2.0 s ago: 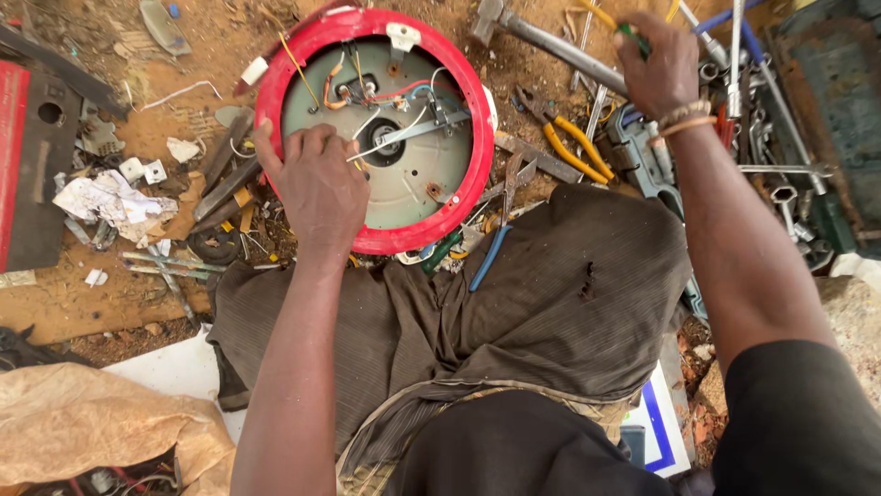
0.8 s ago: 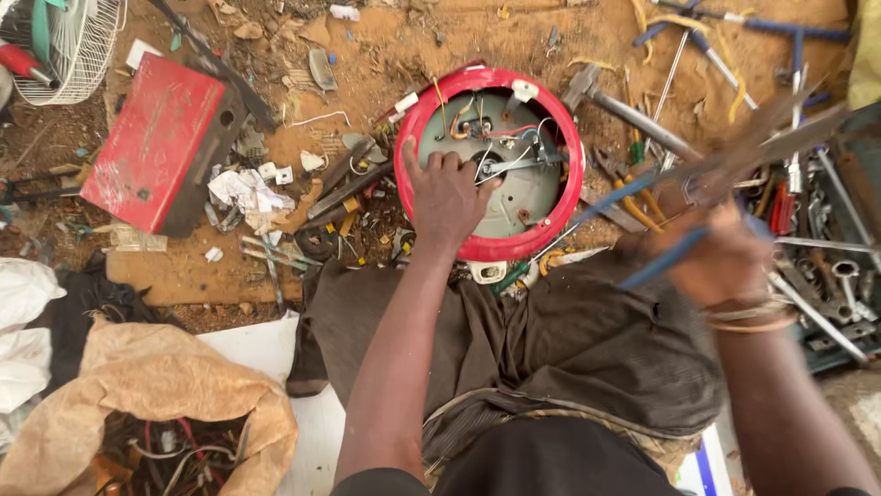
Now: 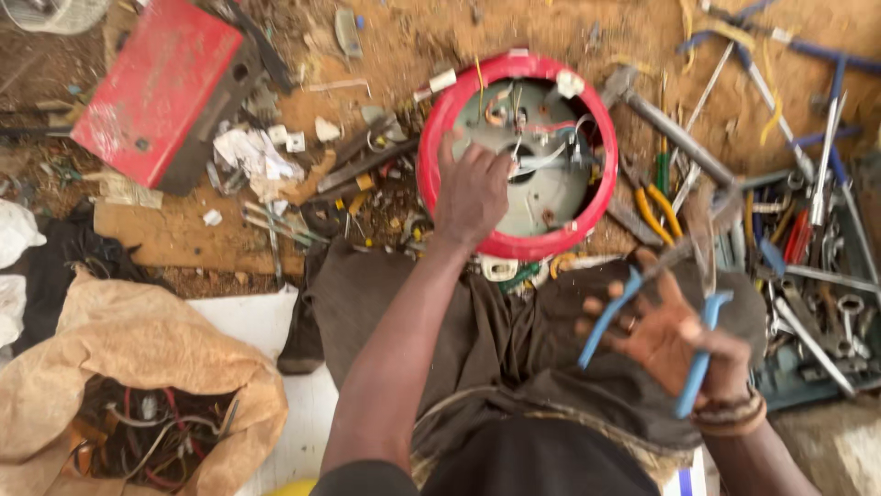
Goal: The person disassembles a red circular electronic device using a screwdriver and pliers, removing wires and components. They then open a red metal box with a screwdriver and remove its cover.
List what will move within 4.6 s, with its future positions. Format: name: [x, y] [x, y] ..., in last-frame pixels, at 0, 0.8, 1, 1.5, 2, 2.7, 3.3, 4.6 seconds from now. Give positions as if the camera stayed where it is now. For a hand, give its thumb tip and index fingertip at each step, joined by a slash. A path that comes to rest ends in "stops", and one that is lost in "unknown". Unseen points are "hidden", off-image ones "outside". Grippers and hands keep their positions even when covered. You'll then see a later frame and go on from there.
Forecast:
blue-handled metal snips: [681, 269] [587, 111] [581, 110] [569, 114] [538, 105] [571, 95] [589, 95] [545, 97]
left hand: [504, 165]/[508, 164] [518, 168]/[515, 172] [519, 170]/[517, 175] [522, 169]/[519, 177] [524, 173]/[525, 178] [530, 172]/[530, 178] [521, 173]/[522, 178] [527, 170]/[522, 176]
right hand: [681, 331]/[638, 260] [647, 145]/[611, 67] [645, 133]/[614, 63] [619, 107]/[598, 55] [581, 92]/[600, 44] [640, 84]/[648, 53] [681, 75]/[620, 45] [609, 82]/[582, 40]

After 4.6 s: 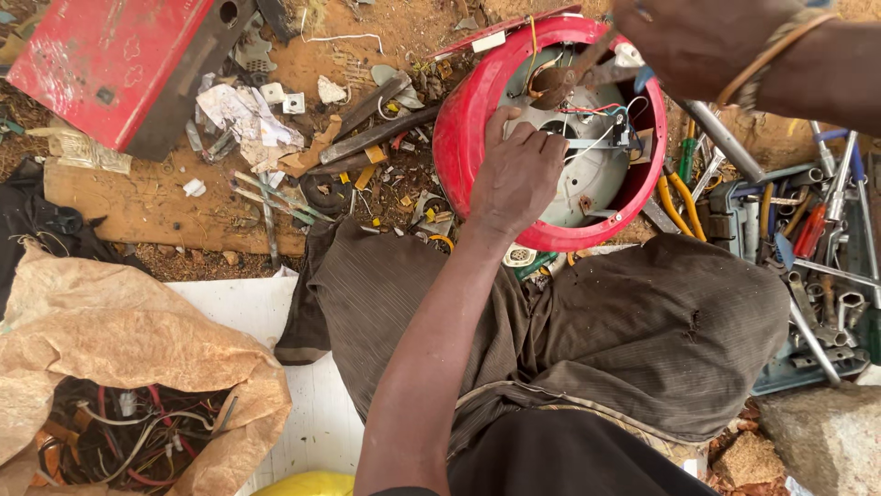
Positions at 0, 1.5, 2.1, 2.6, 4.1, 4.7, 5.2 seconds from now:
blue-handled metal snips: [592, 69] [594, 71] [596, 59] [591, 65] [633, 108] [634, 101] [645, 110]
left hand: [558, 150]/[552, 156] [548, 150]/[546, 150] [547, 145]/[544, 148] [548, 147]/[543, 151] [535, 141]/[529, 146] stops
right hand: [657, 57]/[637, 6] [665, 67]/[648, 36] [661, 68]/[678, 23] [655, 79]/[662, 30] [705, 135]/[666, 106] [721, 102]/[710, 98] [698, 137]/[702, 100]

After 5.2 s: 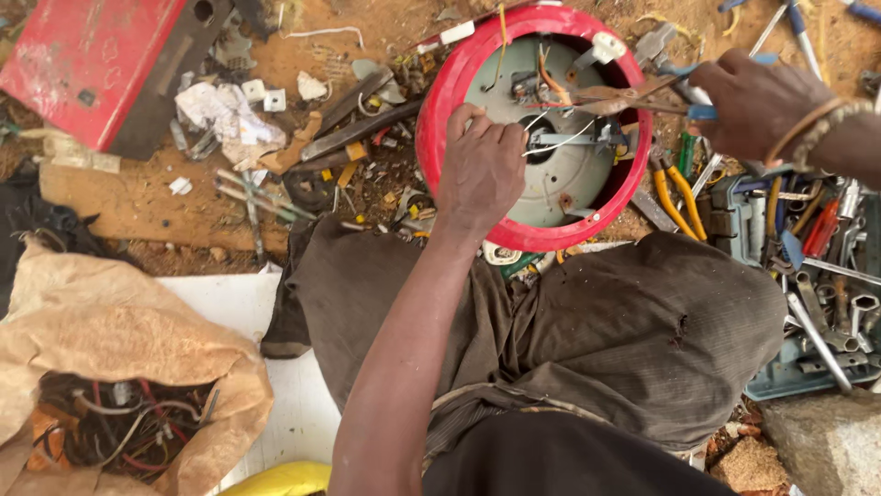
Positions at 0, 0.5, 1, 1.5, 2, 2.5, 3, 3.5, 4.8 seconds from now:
blue-handled metal snips: [644, 99] [642, 91] [657, 77] [649, 52] [674, 61] [626, 72] [630, 69] [631, 74] [605, 91]
left hand: [522, 137]/[515, 143] [520, 163]/[518, 168] [521, 161]/[520, 166] [527, 146]/[543, 67] [518, 149]/[548, 96] [525, 145]/[517, 143] [526, 152]/[519, 151] [526, 150]/[517, 154] [517, 125]/[516, 117]
right hand: [700, 129]/[706, 88] [667, 127]/[656, 71] [719, 106]/[710, 53] [714, 93]/[695, 23] [756, 82]/[742, 10] [704, 62]/[674, 13] [726, 51]/[686, 12] [718, 61]/[681, 27] [675, 107]/[652, 25]

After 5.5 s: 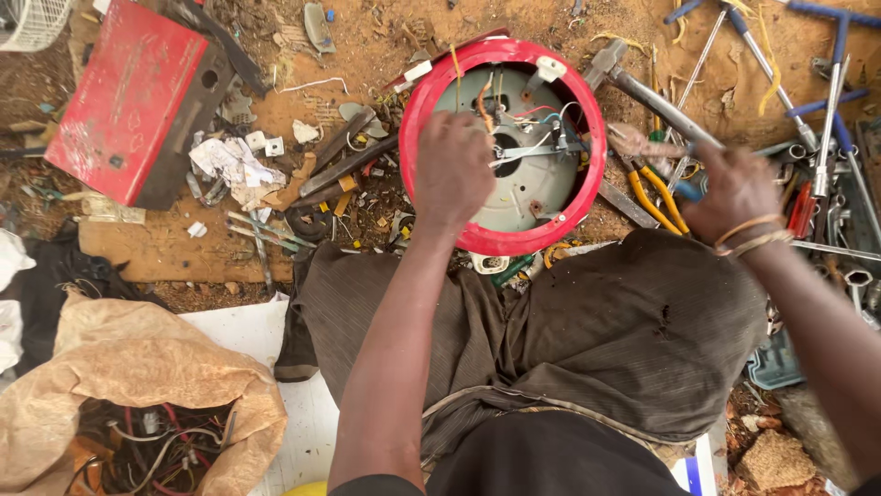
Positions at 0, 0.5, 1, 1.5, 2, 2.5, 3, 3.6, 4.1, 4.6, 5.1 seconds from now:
red circular appliance housing: [502, 145] [493, 145] [490, 144] [488, 148] [489, 146] [509, 192] [519, 203] [528, 216] [639, 176] hidden hidden
blue-handled metal snips: [658, 154] [655, 157] [649, 156] [649, 159] [652, 152] [649, 152] [643, 160] [633, 180] stops
left hand: [480, 144]/[478, 143] [485, 136]/[471, 116] [491, 122]/[472, 114] [471, 94]/[465, 93] [429, 103]/[385, 62] [415, 185]/[397, 127] [422, 203]/[406, 142] [458, 218]/[460, 164] [669, 247]/[712, 175] [423, 273]/[401, 244] [518, 244]/[515, 212]
right hand: [680, 192]/[696, 150] [658, 191]/[695, 152] [657, 195]/[690, 147] [654, 197]/[686, 148] [649, 193]/[692, 159] [647, 189]/[690, 149] [639, 196]/[684, 156] [572, 270]/[573, 253] [636, 286]/[629, 287] outside [591, 195]/[600, 175]

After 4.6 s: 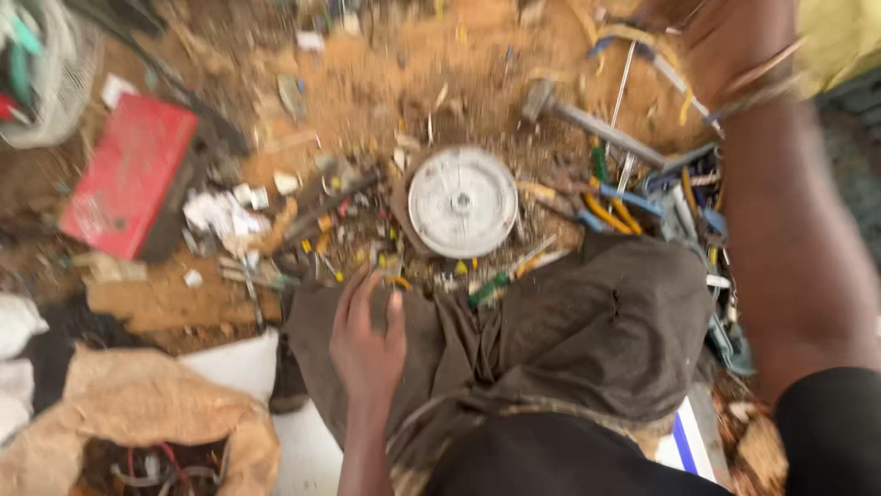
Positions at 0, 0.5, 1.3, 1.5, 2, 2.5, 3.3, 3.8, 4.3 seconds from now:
metal hammer: [585, 124] [585, 124] [561, 149] [582, 162] [535, 201] [507, 213] [539, 196] [582, 185] [544, 184]
left hand: [396, 293]/[374, 270] [492, 264]/[486, 235] [466, 253]/[415, 216] [473, 256]/[414, 216] [479, 252]/[416, 209] stops
right hand: outside [553, 212]/[559, 193] [563, 177]/[576, 203] [574, 228]/[552, 247] [547, 257]/[539, 281] [527, 258]/[527, 287] [540, 240]/[532, 267] [520, 196]/[537, 175] [501, 188]/[519, 171]

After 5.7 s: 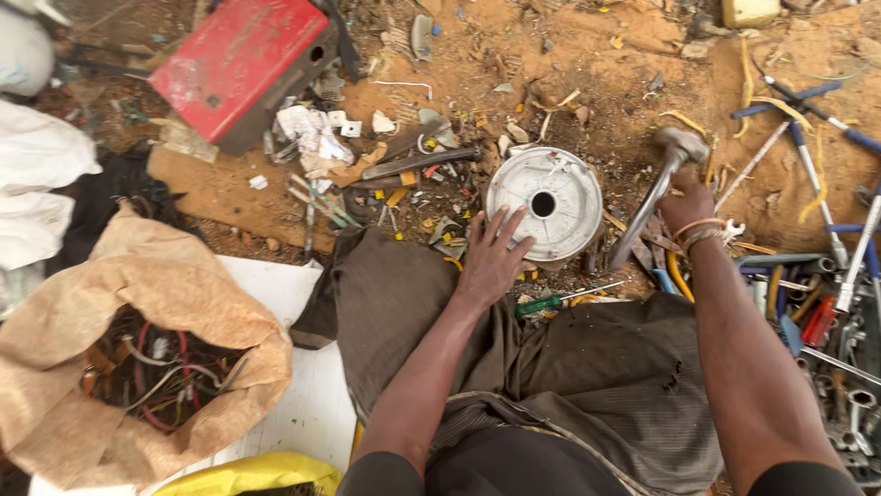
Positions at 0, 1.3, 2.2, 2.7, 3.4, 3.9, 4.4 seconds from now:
round silver metal plate: [544, 204] outside hidden hidden hidden hidden hidden
small round metal insert: [543, 201] [543, 201] [585, 188] [611, 179] outside outside hidden
left hand: [533, 270]/[531, 241] [420, 309]/[406, 289] [459, 184]/[446, 175] [496, 170]/[484, 154] [523, 178]/[503, 148] [507, 229]/[489, 230] [345, 190]/[344, 186]
right hand: [652, 186]/[663, 165] outside [543, 216]/[553, 205] [622, 195]/[624, 180] [561, 317]/[555, 306] [573, 399]/[567, 386] [535, 393]/[530, 380]

